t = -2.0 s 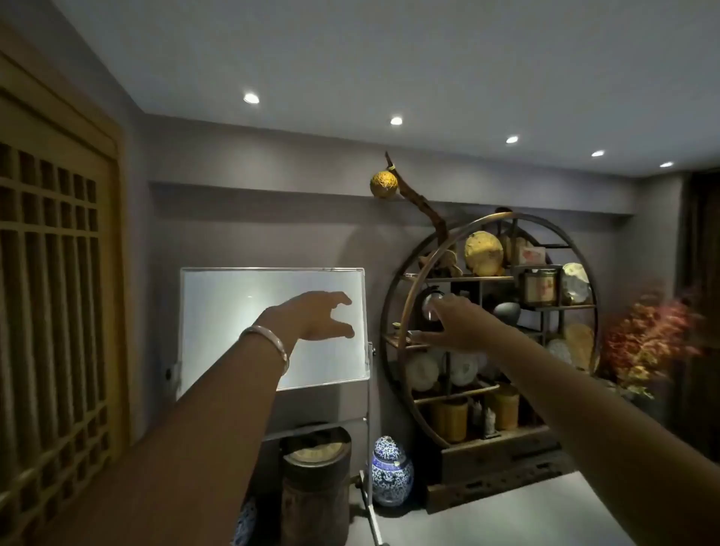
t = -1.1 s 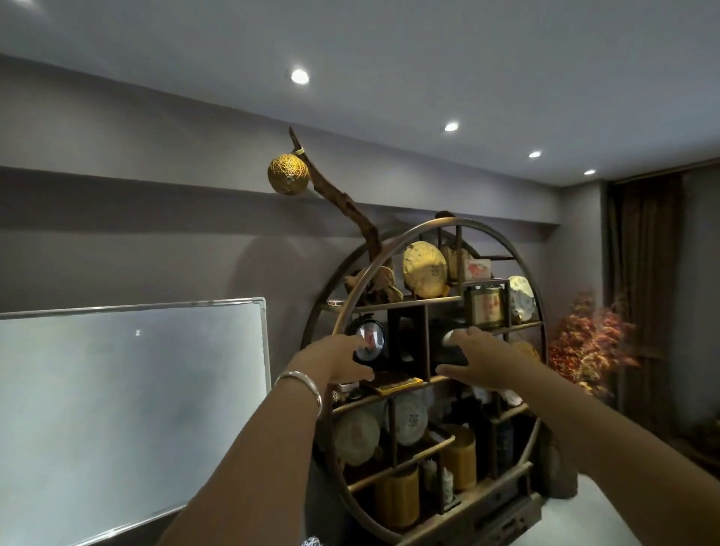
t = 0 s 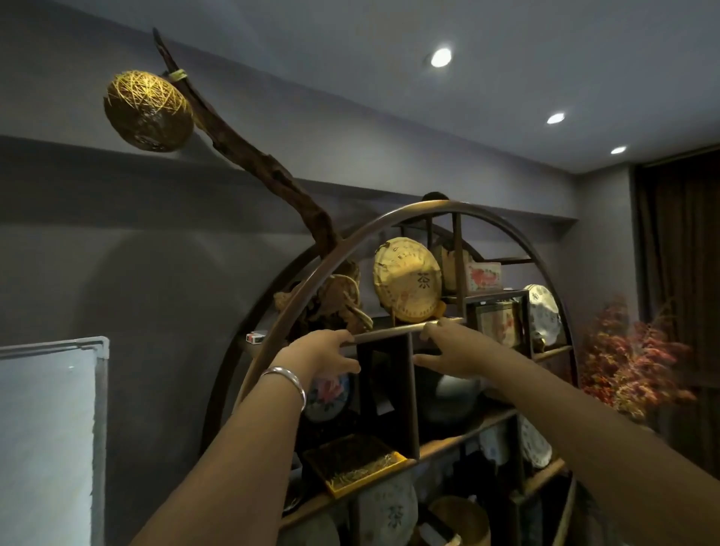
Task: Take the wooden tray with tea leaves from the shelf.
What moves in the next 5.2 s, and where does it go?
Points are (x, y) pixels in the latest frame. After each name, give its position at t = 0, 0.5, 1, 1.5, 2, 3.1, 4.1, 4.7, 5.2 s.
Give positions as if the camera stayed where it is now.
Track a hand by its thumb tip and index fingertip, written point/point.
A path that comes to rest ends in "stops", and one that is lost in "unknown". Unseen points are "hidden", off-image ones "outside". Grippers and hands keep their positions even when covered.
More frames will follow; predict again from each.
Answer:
square wooden tray: (354, 464) (354, 464) (354, 464) (354, 464) (353, 464) (360, 469) (365, 481) (367, 485) (400, 501)
loose dried tea leaves: (357, 465) (357, 465) (357, 465) (357, 465) (354, 460) (362, 464) (366, 476) (368, 480) (403, 495)
left hand: (360, 368)/(357, 341) (372, 388)/(362, 371) (348, 422)/(339, 408) (318, 465)/(312, 468) (320, 475)/(318, 476) (322, 485)/(322, 488) (325, 500)/(336, 509) (334, 499)/(338, 513) (363, 525)/(370, 534)
right hand: (412, 357)/(419, 336) (402, 368)/(405, 354) (383, 397)/(380, 389) (389, 438)/(388, 438) (386, 444)/(389, 446) (400, 446)/(404, 456) (402, 462)/(400, 478) (406, 466)/(399, 476) (446, 482)/(438, 493)

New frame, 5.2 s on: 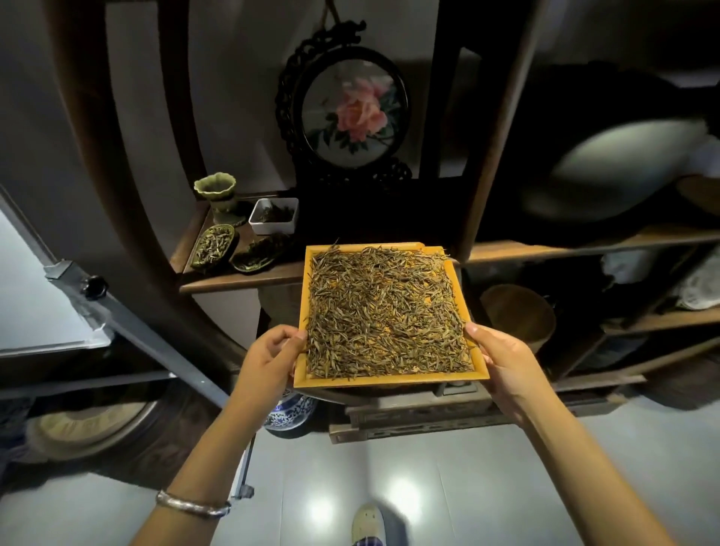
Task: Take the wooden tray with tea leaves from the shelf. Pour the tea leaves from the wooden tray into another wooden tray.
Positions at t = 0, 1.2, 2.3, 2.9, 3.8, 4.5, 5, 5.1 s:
left hand: (303, 332)/(311, 344) outside unknown

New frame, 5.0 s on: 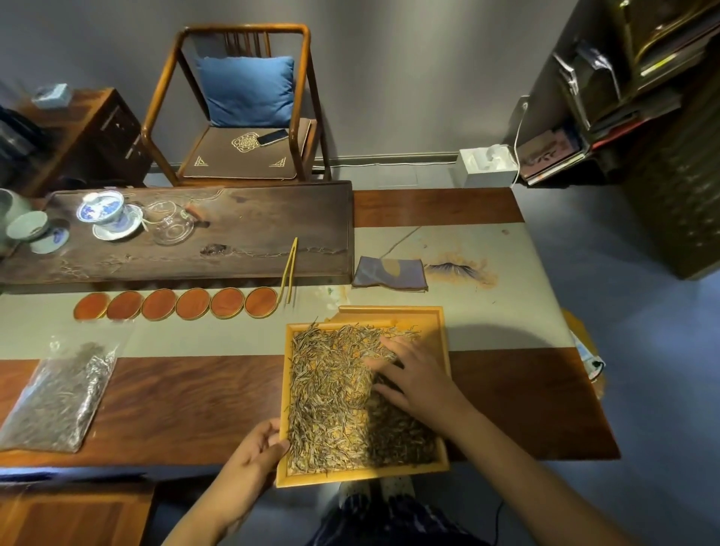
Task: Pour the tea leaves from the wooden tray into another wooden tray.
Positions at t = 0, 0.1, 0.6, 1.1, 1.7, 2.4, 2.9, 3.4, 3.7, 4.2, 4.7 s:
square wooden tray: (359, 402) (361, 402) (353, 407) (351, 412) (349, 415) (350, 414) stops
loose dried tea leaves: (357, 402) (359, 402) (352, 407) (351, 424) (357, 429) (355, 435) (356, 434) (361, 429) (374, 382) (368, 440) (375, 416)
left hand: (288, 446)/(299, 434) (290, 448)/(301, 434) (285, 456)/(297, 444) (290, 458)/(295, 441) (281, 460)/(292, 442) (280, 459)/(293, 446) (278, 458)/(291, 444) (280, 451)/(286, 440) (282, 446)/(287, 436) (274, 450)/(284, 440) (276, 448)/(284, 441)
right hand: (377, 385)/(371, 364) (382, 377)/(376, 360) (392, 362)/(380, 344) (322, 390)/(313, 364) (351, 389)/(341, 371) (308, 383)/(296, 359) (345, 386)/(333, 363) (344, 364)/(346, 351) (293, 437)/(293, 407) (337, 402)/(335, 381) (370, 375)/(366, 355)

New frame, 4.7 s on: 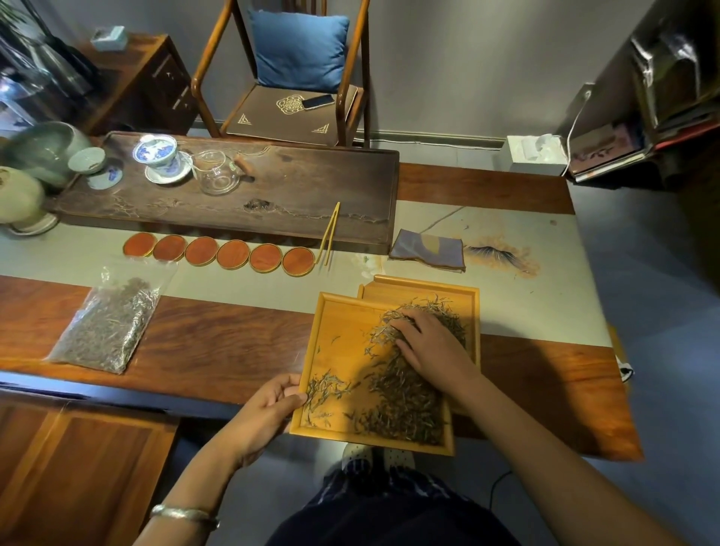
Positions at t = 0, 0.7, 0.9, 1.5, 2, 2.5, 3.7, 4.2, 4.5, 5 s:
square wooden tray: (377, 371) (376, 369) (373, 369) (371, 370) (369, 378) (366, 379) (356, 380) (362, 369) (357, 373) (350, 364)
loose dried tea leaves: (403, 383) (407, 389) (409, 385) (408, 405) (436, 347) (443, 326) (419, 315) (445, 331) (441, 310) (445, 332)
left hand: (307, 397)/(313, 392) (307, 397)/(315, 388) (305, 398)/(312, 388) (307, 396)/(311, 390) (300, 406)/(307, 399) (299, 410)/(307, 400) (291, 410)/(296, 398) (295, 401)/(301, 386) (293, 411)/(298, 393) (288, 396)/(294, 389)
right hand: (401, 344)/(399, 325) (396, 351)/(394, 332) (411, 345)/(410, 326) (378, 342)/(376, 319) (357, 375)/(357, 360) (384, 335)/(391, 324) (426, 319)/(425, 310) (364, 352)/(360, 330) (410, 334)/(406, 321) (394, 410)/(391, 369)

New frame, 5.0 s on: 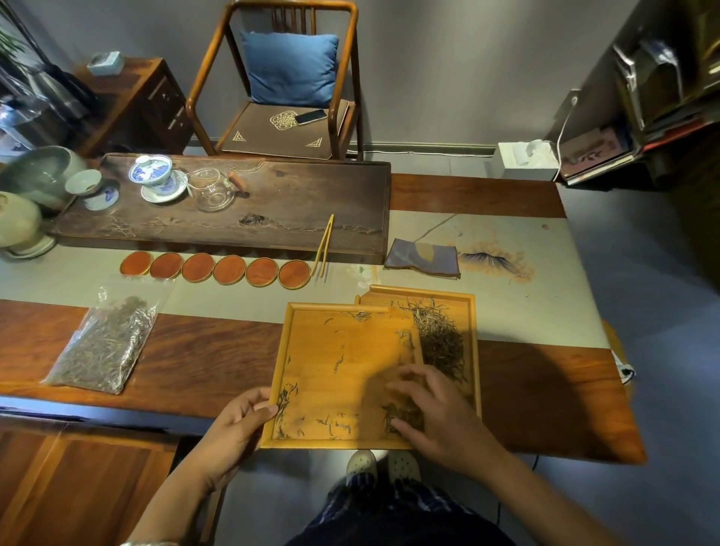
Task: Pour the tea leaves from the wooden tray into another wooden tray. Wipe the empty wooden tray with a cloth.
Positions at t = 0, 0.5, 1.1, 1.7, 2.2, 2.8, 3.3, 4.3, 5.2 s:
square wooden tray: (348, 375) (355, 389) (346, 385) (358, 371) (371, 350) (373, 339) (392, 334) (381, 330) (378, 337)
loose dried tea leaves: (440, 340) (424, 316) (416, 315) (442, 332) stops
gray folded cloth: (422, 258) (422, 258) (422, 258) (422, 258) (411, 258) (424, 281) (342, 344) (351, 385) (389, 392)
left hand: (286, 410)/(292, 403) (287, 424)/(293, 408) (279, 419)/(287, 405) (287, 398)/(298, 390) (311, 361)/(313, 362) (317, 368)/(322, 361) (324, 363)/(333, 355) (317, 359)/(328, 352) (310, 362)/(321, 354)
right hand: (392, 420)/(389, 379) (404, 351)/(413, 319) (420, 331)/(418, 323) (428, 281)/(427, 274) (407, 275)/(411, 242) (418, 264)/(412, 243) (339, 351)/(330, 330) (335, 397)/(329, 384) (377, 399)/(369, 382)

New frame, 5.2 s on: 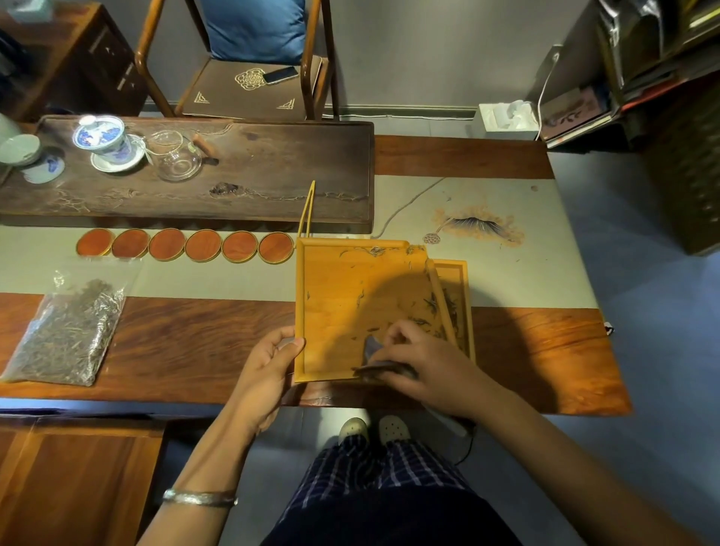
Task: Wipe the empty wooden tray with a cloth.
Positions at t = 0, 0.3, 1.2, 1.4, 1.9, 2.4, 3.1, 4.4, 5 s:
square wooden tray: (372, 310) (372, 317) (376, 320) (377, 325) (385, 319) (378, 323) (383, 323) (378, 325) (359, 316)
gray folded cloth: (388, 366) (427, 348) (348, 315) (389, 298) (322, 304) (377, 283) (344, 275) (350, 276) (443, 293)
left hand: (302, 339)/(313, 331) (299, 345)/(314, 338) (304, 351)/(315, 342) (304, 357)/(315, 347) (315, 348)/(324, 339) (314, 352)/(320, 343) (317, 354)/(323, 342) (312, 356)/(319, 345) (290, 349)/(304, 340)
right hand: (377, 374)/(366, 357) (418, 356)/(408, 339) (344, 319)/(346, 306) (381, 297)/(385, 283) (319, 315)/(318, 302) (374, 284)/(376, 275) (344, 276)/(347, 268) (350, 278)/(352, 272) (426, 290)/(418, 272)

